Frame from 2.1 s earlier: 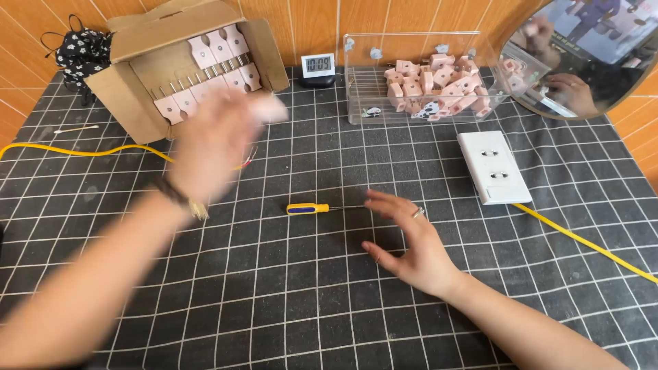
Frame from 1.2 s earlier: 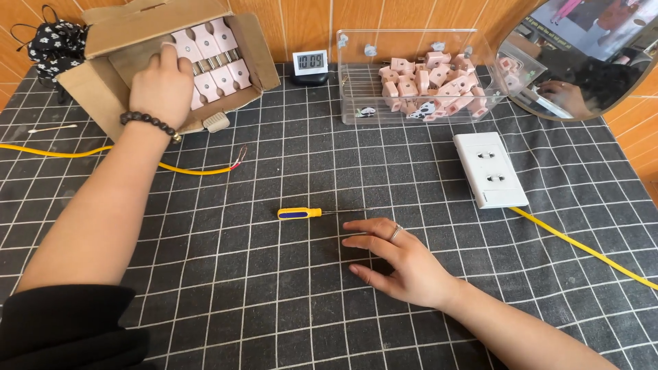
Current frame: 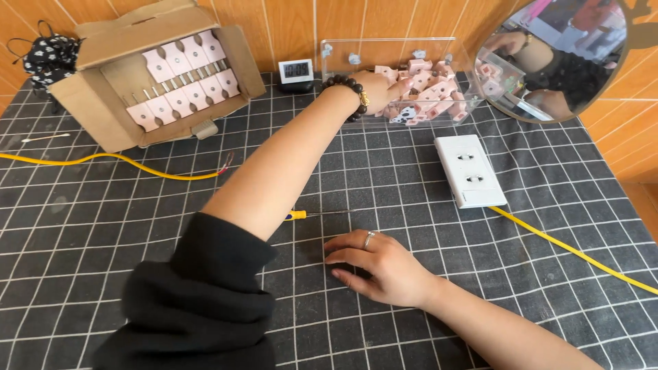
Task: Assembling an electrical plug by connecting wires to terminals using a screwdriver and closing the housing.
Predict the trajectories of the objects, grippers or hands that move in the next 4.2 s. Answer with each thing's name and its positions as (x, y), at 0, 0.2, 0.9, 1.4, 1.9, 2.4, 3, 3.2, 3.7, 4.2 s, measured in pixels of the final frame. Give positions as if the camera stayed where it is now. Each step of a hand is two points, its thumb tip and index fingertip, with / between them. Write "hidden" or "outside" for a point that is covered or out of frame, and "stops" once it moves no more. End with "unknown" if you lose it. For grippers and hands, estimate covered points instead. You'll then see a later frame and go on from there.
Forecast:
pink plug housing, main half: hidden (396, 88) (348, 238) (360, 207) (373, 190) (372, 195) (365, 201) (371, 200) (367, 199) (362, 201)
yellow and blue screwdriver: (299, 215) (299, 215) (292, 206) (288, 200) (296, 206) (297, 218) (297, 219) (303, 226) (296, 214) (293, 215)
left hand: (415, 78)/(377, 117) (408, 83)/(400, 92) (329, 236)/(350, 211) (273, 212)/(290, 187) (294, 214)/(296, 197) (292, 224)/(301, 210) (289, 225)/(306, 211) (293, 215)/(309, 224) (279, 202)/(296, 202) (277, 198)/(293, 204)
right hand: (334, 274)/(328, 263) (335, 273)/(329, 264) (374, 219)/(335, 225) (381, 200)/(349, 205) (389, 193)/(365, 185) (387, 199)/(361, 186) (368, 212)/(356, 193) (368, 218)/(363, 185) (364, 217)/(362, 183) (361, 216)/(360, 186)

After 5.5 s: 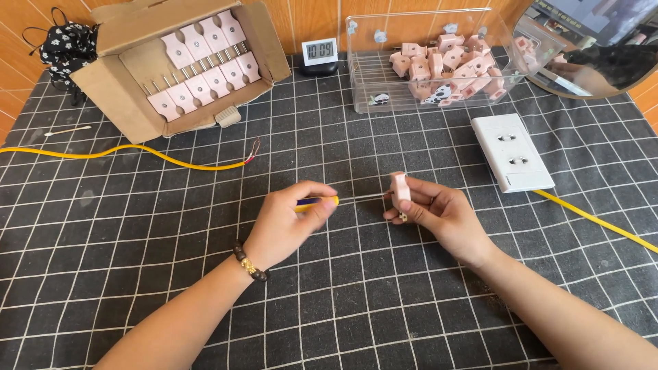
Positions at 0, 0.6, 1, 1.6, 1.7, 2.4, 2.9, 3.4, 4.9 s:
pink plug housing, main half: (401, 191) (400, 193) (402, 191) (400, 193) (402, 192) (403, 190) (416, 190) (431, 191) (436, 178)
pink plug housing, cover half: hidden hidden hidden hidden hidden hidden (406, 189) (400, 182) (407, 156)
left hand: (333, 200)/(335, 191) (326, 198)/(333, 187) (326, 195)/(334, 187) (318, 189)/(328, 194) (331, 206)/(335, 184) (321, 193)/(332, 193) (333, 206)/(341, 193) (330, 201)/(337, 192) (323, 195)/(329, 187)
right hand: (401, 203)/(394, 177) (398, 206)/(391, 180) (399, 203)/(393, 178) (398, 207)/(392, 179) (399, 204)/(393, 178) (398, 205)/(395, 178) (400, 206)/(408, 184) (409, 192)/(407, 183) (426, 180)/(413, 164)

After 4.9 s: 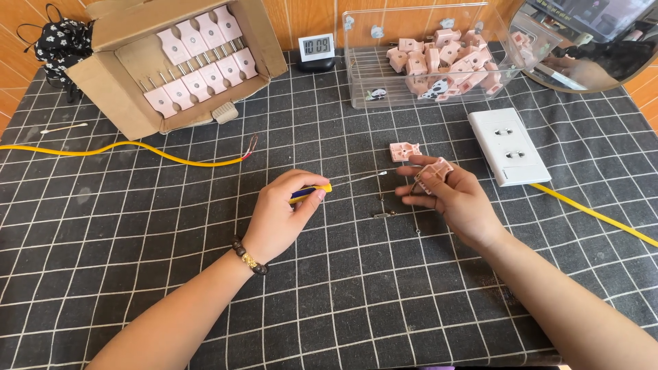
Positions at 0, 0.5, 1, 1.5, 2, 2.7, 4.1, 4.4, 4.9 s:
pink plug housing, main half: (434, 173) (429, 175) (434, 162) (416, 171) (411, 155) (410, 148) stops
pink plug housing, cover half: (404, 151) (404, 151) (404, 151) (404, 151) (397, 141) (396, 135) stops
yellow and blue screwdriver: (323, 189) (323, 189) (324, 189) (324, 189) (324, 189) (324, 188) (332, 199) (334, 200) (355, 214)
metal plug prong with terminal: hidden (387, 192) (387, 192) (387, 192) (387, 192) (395, 190) (403, 185) (403, 187) (389, 206)
left hand: (321, 189)/(327, 182) (322, 190)/(328, 183) (321, 190)/(327, 182) (323, 190)/(328, 183) (322, 190)/(329, 182) (322, 190)/(328, 182) (332, 203)/(341, 194) (332, 203)/(342, 197) (340, 216)/(359, 208)
right hand: (424, 174)/(411, 159) (417, 180)/(414, 163) (428, 166)/(432, 161) (422, 179)/(426, 156) (418, 184)/(410, 174) (408, 193)/(405, 182) (408, 184)/(399, 179) (406, 186)/(396, 182) (392, 206)/(388, 201)

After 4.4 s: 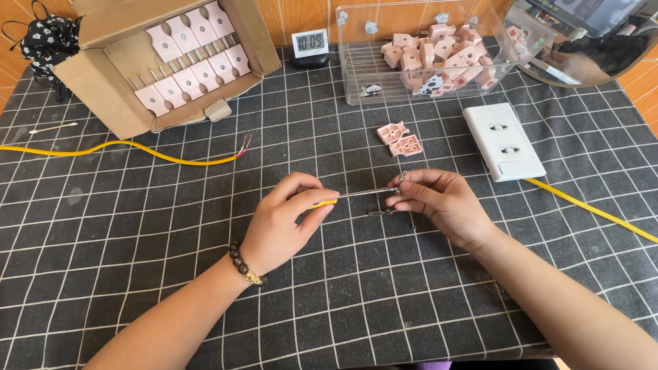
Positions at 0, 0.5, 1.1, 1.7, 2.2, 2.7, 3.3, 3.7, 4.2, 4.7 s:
yellow and blue screwdriver: (329, 199) (350, 214) (330, 199) (328, 198) (327, 199) (328, 201) (332, 199) (328, 197) (327, 207) (328, 199)
metal plug prong with terminal: (399, 185) (385, 205) (400, 187) stops
left hand: (327, 203)/(337, 196) (335, 215)/(354, 208) (330, 204)/(336, 190) (327, 202)/(333, 192) (325, 199)/(334, 198) (324, 204)/(335, 198) (326, 205)/(340, 186) (325, 199)/(334, 181) (317, 195)/(328, 201) (325, 205)/(333, 184)
right hand: (402, 184)/(392, 180) (387, 205)/(384, 200) (401, 181)/(397, 179) (401, 184)/(395, 184) (401, 184)/(395, 183) (403, 183)/(397, 183) stops

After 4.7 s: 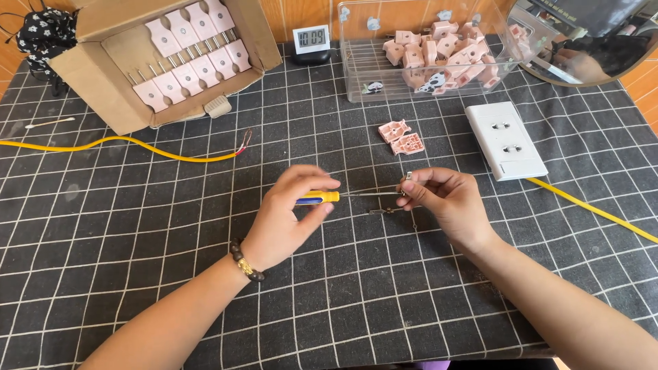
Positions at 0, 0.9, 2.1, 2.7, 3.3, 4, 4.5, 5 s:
metal plug prong with terminal: (382, 211) (382, 211) (398, 188) (405, 182) stops
left hand: (327, 203)/(336, 182) (315, 182)/(323, 184) (317, 185)/(326, 187) (323, 189)/(328, 177) (324, 197)/(332, 188) (320, 193)/(330, 195) (328, 200)/(337, 172) (319, 191)/(332, 195)

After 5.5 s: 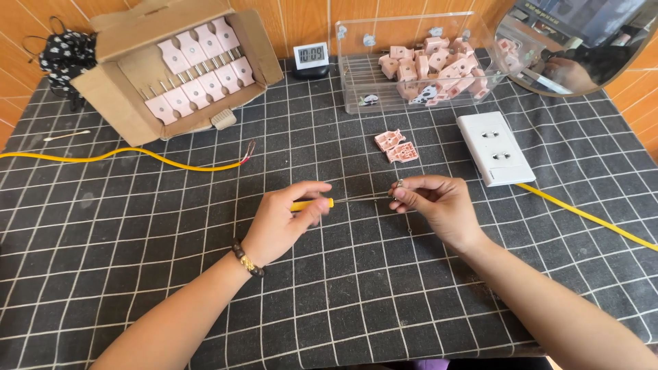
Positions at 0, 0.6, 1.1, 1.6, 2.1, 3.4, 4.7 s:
yellow and blue screwdriver: (325, 203) (318, 194) (314, 202) (314, 202) (314, 202) (314, 202) (310, 182)
metal plug prong with terminal: (397, 191) (394, 188) (392, 191) (390, 196) (384, 204) (383, 206) (394, 193)
yellow cable with stripped wire ends: (130, 149) (130, 149) (130, 149) (131, 158) (140, 188) (162, 195) (177, 205)
left hand: (325, 201)/(328, 187) (316, 190)/(316, 180) (245, 157)/(243, 148) (234, 166)/(236, 165) (336, 222)/(348, 213) (336, 240)/(348, 237) (309, 190)/(310, 172)
right hand: (394, 190)/(392, 185) (392, 191)/(390, 186) (391, 194)/(390, 187) (388, 199)/(388, 193) (383, 205)/(380, 201) (387, 207)/(378, 204) (398, 190)/(393, 187)

